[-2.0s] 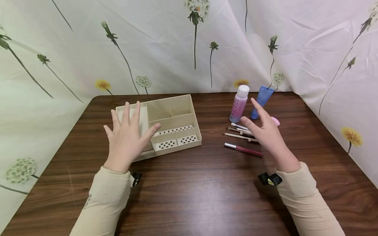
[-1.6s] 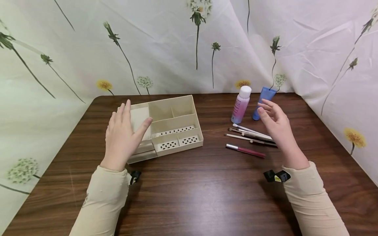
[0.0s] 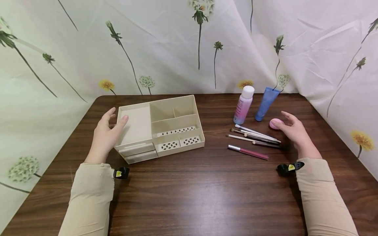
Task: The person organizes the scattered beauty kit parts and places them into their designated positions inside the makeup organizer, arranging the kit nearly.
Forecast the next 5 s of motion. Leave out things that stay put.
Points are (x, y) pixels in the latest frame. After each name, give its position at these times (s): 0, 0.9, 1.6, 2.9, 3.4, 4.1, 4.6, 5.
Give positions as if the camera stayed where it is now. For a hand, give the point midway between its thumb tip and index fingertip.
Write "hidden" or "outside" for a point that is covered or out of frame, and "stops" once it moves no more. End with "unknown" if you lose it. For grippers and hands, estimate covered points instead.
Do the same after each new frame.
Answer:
pink makeup sponge: (275, 124) (276, 127) (275, 120) (258, 115) (242, 123) (223, 126) (210, 125) (201, 123)
left hand: (112, 110) (116, 114) stops
right hand: (270, 116) (265, 126) (266, 118) (252, 111) (236, 120) (217, 122) (204, 122) (194, 121)

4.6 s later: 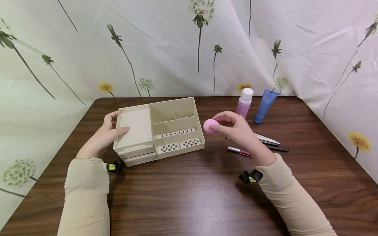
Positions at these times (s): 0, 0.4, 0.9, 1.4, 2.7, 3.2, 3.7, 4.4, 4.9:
pink makeup sponge: (211, 127) (202, 125) (188, 127) (175, 133) (168, 142) (169, 146) stops
right hand: (204, 123) (195, 122) (181, 124) (166, 131) (158, 141) (159, 141) (160, 138) (166, 133) (175, 132)

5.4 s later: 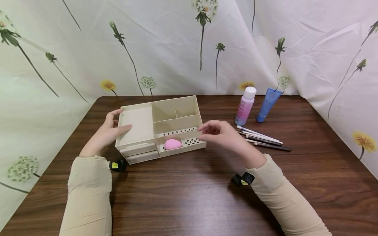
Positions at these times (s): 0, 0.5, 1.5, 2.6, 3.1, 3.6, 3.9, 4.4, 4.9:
red lip pencil with silver cap: (252, 154) (252, 154) (252, 154) (252, 154) (251, 155) (250, 154) (247, 151) (238, 142) (231, 136)
right hand: (191, 134) (203, 136) (226, 139) (238, 150) (236, 152) (235, 150) (231, 147) (221, 139) (215, 135)

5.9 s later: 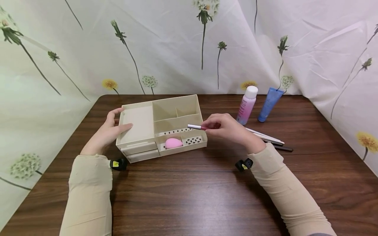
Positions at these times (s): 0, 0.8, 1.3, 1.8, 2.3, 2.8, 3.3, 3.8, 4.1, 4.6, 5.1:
red lip pencil with silver cap: (206, 128) (185, 123) (180, 123) (181, 125) (180, 127) (180, 128) (178, 128) (178, 131) hidden hidden hidden
right hand: (195, 130) (176, 124) (169, 124) (170, 126) (168, 128) (168, 130) (168, 128) (170, 128) (171, 127) (169, 124) (179, 118)

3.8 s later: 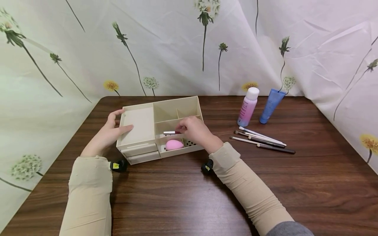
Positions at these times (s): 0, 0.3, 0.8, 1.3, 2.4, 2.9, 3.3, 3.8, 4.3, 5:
right hand: (171, 130) (172, 129) (170, 126) (180, 119) (253, 95) (269, 93) (272, 93) (270, 94) (270, 95) (269, 100)

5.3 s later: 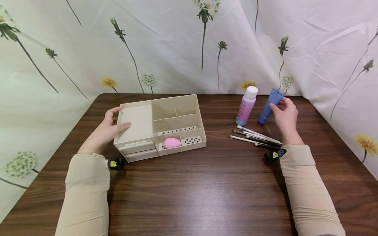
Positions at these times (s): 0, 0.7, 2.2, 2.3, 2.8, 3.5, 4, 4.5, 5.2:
blue cosmetic tube: (270, 106) (279, 100) (270, 92) (266, 92) (251, 96) (229, 95) (215, 95) (202, 94) (182, 93)
right hand: (266, 101) (274, 94) (268, 85) (265, 86) (249, 90) (228, 90) (212, 89) (198, 90) (177, 88)

